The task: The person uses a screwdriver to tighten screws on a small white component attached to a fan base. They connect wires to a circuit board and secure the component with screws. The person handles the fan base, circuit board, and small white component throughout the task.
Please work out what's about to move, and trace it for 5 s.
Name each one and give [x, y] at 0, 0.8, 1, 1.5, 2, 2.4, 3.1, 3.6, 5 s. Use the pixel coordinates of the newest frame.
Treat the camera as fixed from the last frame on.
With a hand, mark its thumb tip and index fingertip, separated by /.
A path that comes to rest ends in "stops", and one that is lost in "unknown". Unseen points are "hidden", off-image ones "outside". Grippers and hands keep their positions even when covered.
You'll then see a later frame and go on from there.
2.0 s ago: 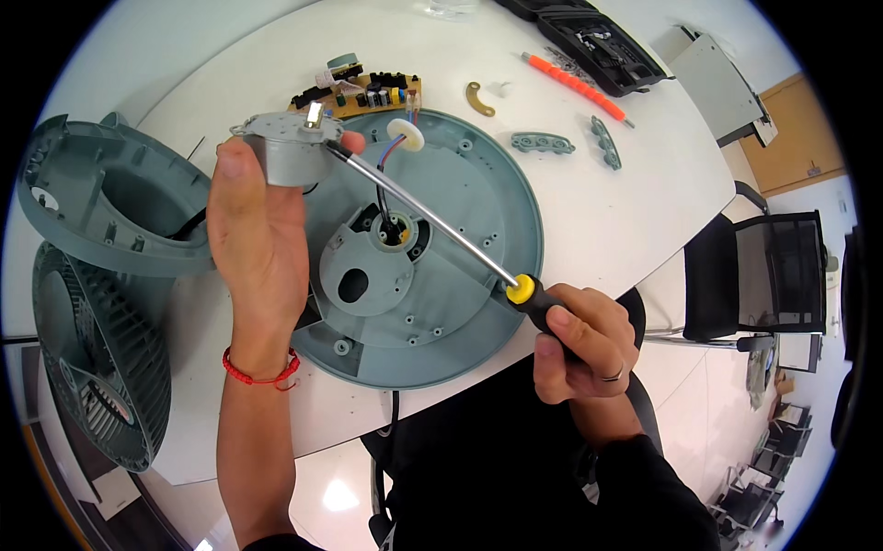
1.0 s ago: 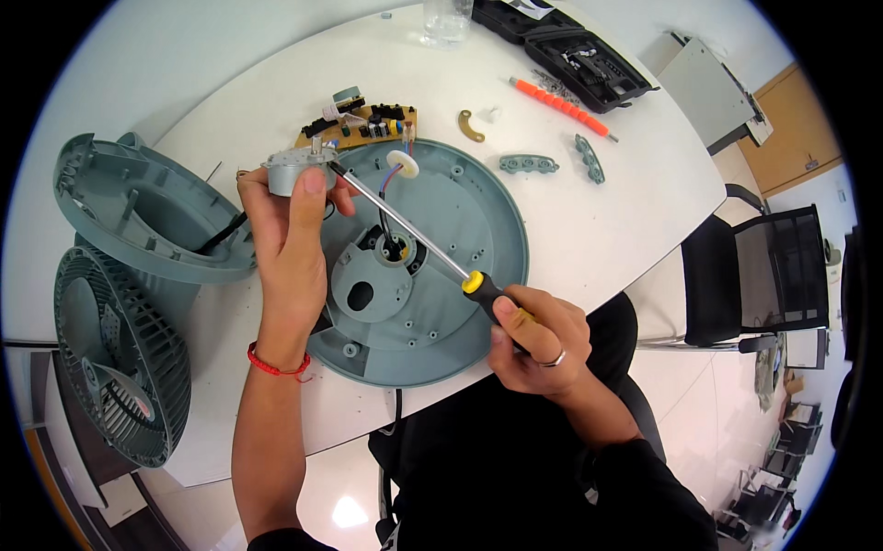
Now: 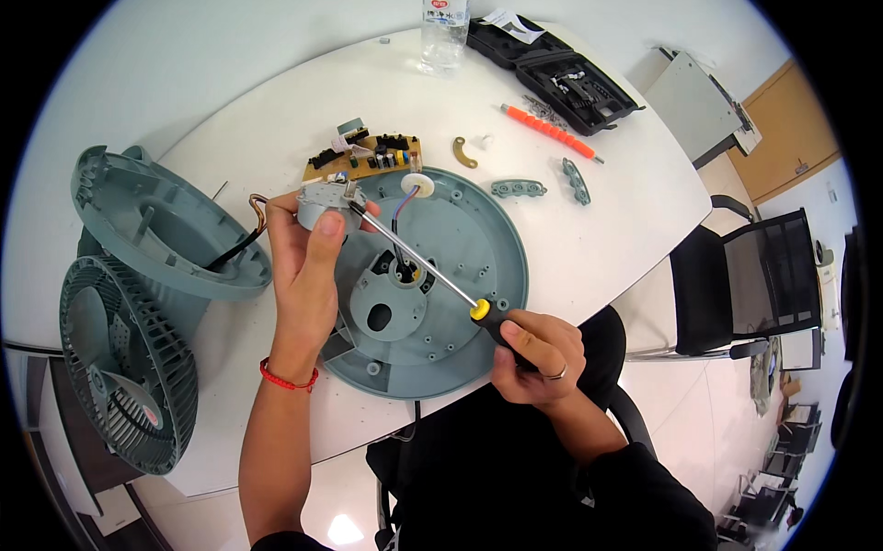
round silver motor: [328, 202] [362, 222] [363, 211] [377, 216] [377, 210] [369, 216] [363, 211] [362, 219] [341, 206]
black and yellow screwdriver: [457, 291] [504, 320] [501, 280] [497, 292] [521, 278] [493, 308] [503, 273] [596, 263] [465, 308]
left hand: [329, 206]/[324, 194] [394, 236]/[326, 196] [399, 235]/[335, 190] [407, 246]/[348, 194] [401, 237]/[347, 185] [391, 239]/[340, 191] [382, 232]/[327, 193] [369, 242]/[332, 197] [384, 243]/[324, 170]
right hand: [499, 340]/[506, 324] [513, 360]/[531, 349] [518, 341]/[541, 321] [508, 343]/[527, 335] [520, 338]/[541, 319] [512, 351]/[525, 338] [511, 329]/[534, 314] [560, 340]/[602, 304] [499, 386]/[517, 344]

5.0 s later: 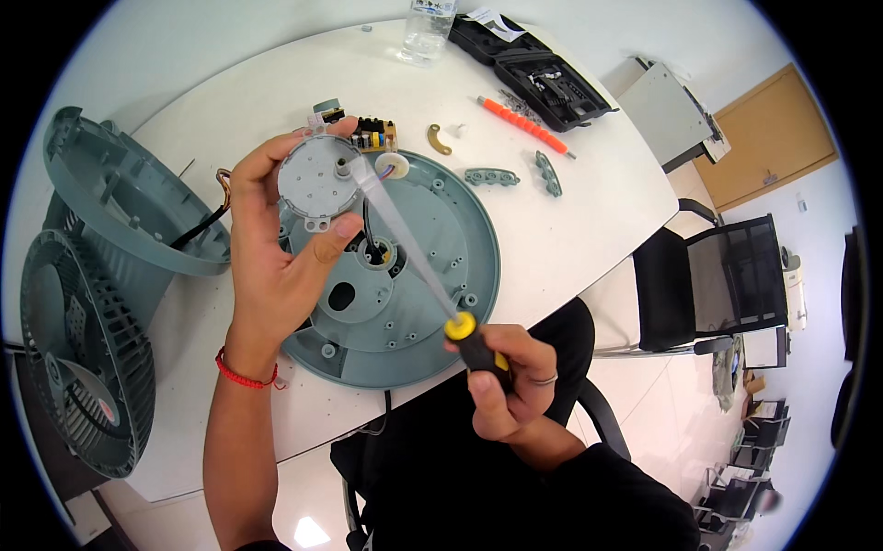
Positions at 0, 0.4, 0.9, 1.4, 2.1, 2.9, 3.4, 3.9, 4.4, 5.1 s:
round silver motor: [319, 176] [326, 178] [312, 177] [308, 188] [305, 185] [316, 172] [328, 197] [329, 212] [329, 214] [333, 193]
black and yellow screwdriver: [440, 292] [476, 279] [411, 334] [437, 274] [465, 246] [563, 197] [523, 200] [510, 202] [509, 203] [503, 199]
left hand: [361, 218]/[304, 138] [367, 216]/[304, 135] [349, 212]/[289, 143] [263, 182]/[313, 169] [259, 168]/[299, 170] [331, 204]/[277, 154] [330, 226]/[297, 182] [285, 211]/[284, 201] [283, 221]/[283, 212] [297, 228]/[300, 187]
right hand: [475, 374]/[494, 330] [473, 381]/[494, 332] [461, 408]/[479, 363] [480, 334]/[505, 315] [484, 310]/[512, 291] [572, 252]/[586, 229] [541, 247]/[556, 228] [525, 256]/[547, 233] [523, 257]/[548, 232] [516, 258]/[541, 227]

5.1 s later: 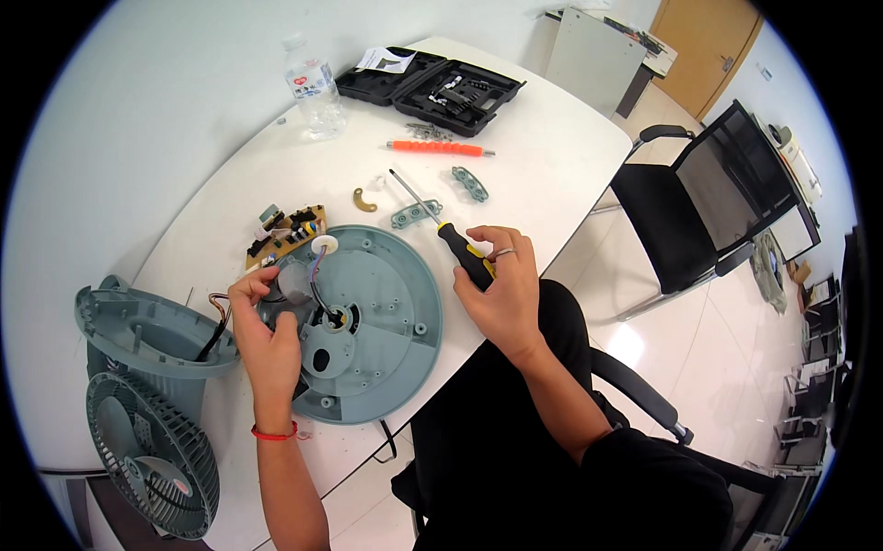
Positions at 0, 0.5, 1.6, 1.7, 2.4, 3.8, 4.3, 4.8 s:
round silver motor: [294, 282] [291, 287] [303, 278] [304, 278] [304, 275] [294, 273] [304, 272] [308, 271]
black and yellow screwdriver: [440, 223] [437, 224] [404, 304] stops
small white plastic crank: [378, 182] [378, 182] [378, 182] [378, 182] [389, 178] [313, 252] [310, 258] [301, 264]
left hand: [280, 318]/[267, 288] [303, 309]/[271, 271] [319, 296]/[281, 269] [320, 295]/[282, 268] [321, 294]/[282, 266] [315, 289]/[272, 261] [320, 293]/[281, 255] [323, 290]/[289, 258]
right hand: [465, 272]/[474, 236] [466, 268]/[479, 228] [391, 184]/[398, 172] [393, 183]/[397, 171] [409, 175]/[404, 166] [352, 236]/[327, 234] [344, 245]/[337, 239] [340, 244]/[325, 240]

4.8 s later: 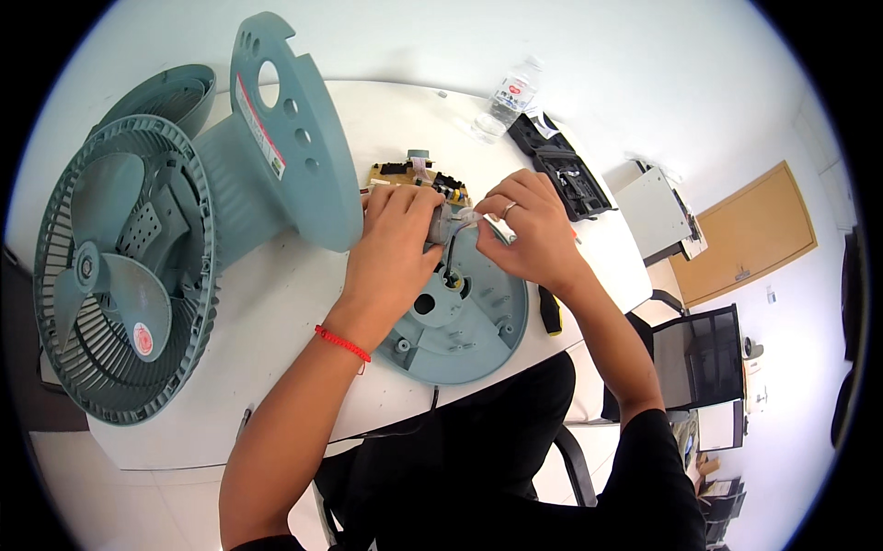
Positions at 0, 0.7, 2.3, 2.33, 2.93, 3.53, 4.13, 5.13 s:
small white plastic crank: [469, 216] [470, 215] [469, 214] [468, 214] [459, 206] stops
right hand: [488, 226]/[486, 215] [487, 223]/[484, 215] [481, 219]/[473, 204] [480, 219]/[471, 204] [470, 211]/[468, 174] [465, 199]/[466, 165] [464, 201]/[471, 162] [467, 208]/[474, 165]

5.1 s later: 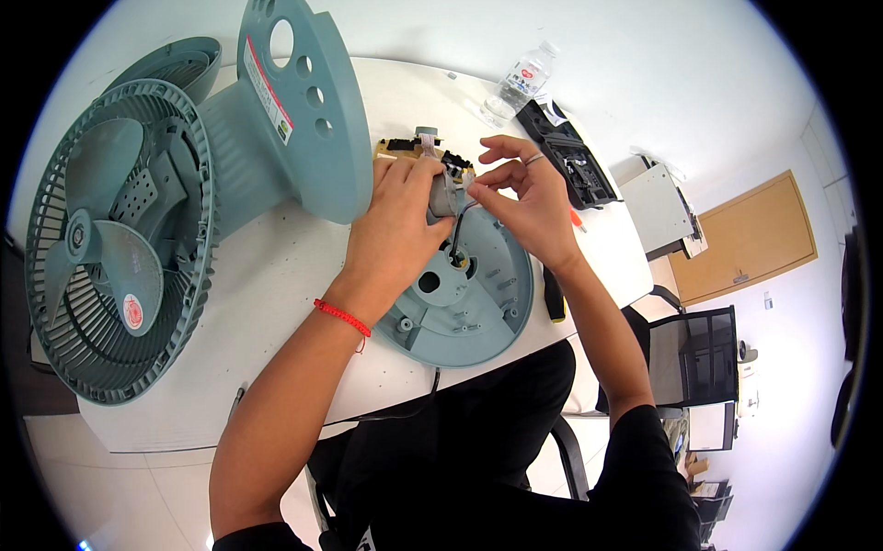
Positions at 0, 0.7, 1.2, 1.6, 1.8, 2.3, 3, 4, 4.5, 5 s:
small white plastic crank: [468, 179] [466, 184] [476, 172] [472, 170] [468, 170] [464, 170] [468, 178] [466, 176] [472, 173] [480, 163]
right hand: [476, 188]/[485, 145] [473, 192]/[480, 149] [482, 177]/[497, 137] [475, 178]/[489, 133] [472, 177]/[486, 132] [469, 177]/[481, 131] [477, 181]/[475, 127] [477, 179]/[473, 138] [480, 173]/[482, 136] [486, 158]/[488, 136]

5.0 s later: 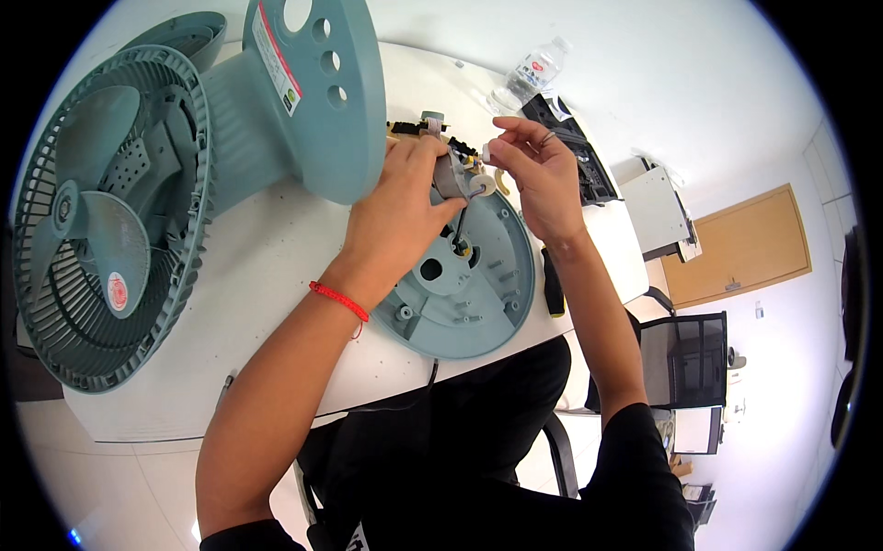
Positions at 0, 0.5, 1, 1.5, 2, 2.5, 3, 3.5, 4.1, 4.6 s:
round silver motor: [450, 175] [446, 170] [445, 160] [442, 155] [443, 167] [446, 173] [434, 167] [432, 170] stops
small white plastic crank: [487, 152] [474, 152] [470, 157] [483, 142] [498, 137] [515, 137] [535, 135] [552, 155] [533, 155] [513, 159]
left hand: [458, 204]/[441, 156] [458, 197]/[436, 149] [461, 184]/[423, 140] [461, 176]/[422, 143] [453, 187]/[429, 147] [449, 200]/[436, 151] [427, 176]/[439, 163] [428, 176]/[434, 153] [430, 181]/[442, 162] [432, 182]/[441, 159]
right hand: [494, 146]/[496, 124] [488, 152]/[488, 133] [482, 160]/[480, 138] [497, 146]/[496, 131] [514, 140]/[500, 124] [530, 143]/[509, 121] [553, 145]/[528, 112] [575, 161]/[529, 112] [547, 162]/[520, 117] [511, 174]/[529, 115]

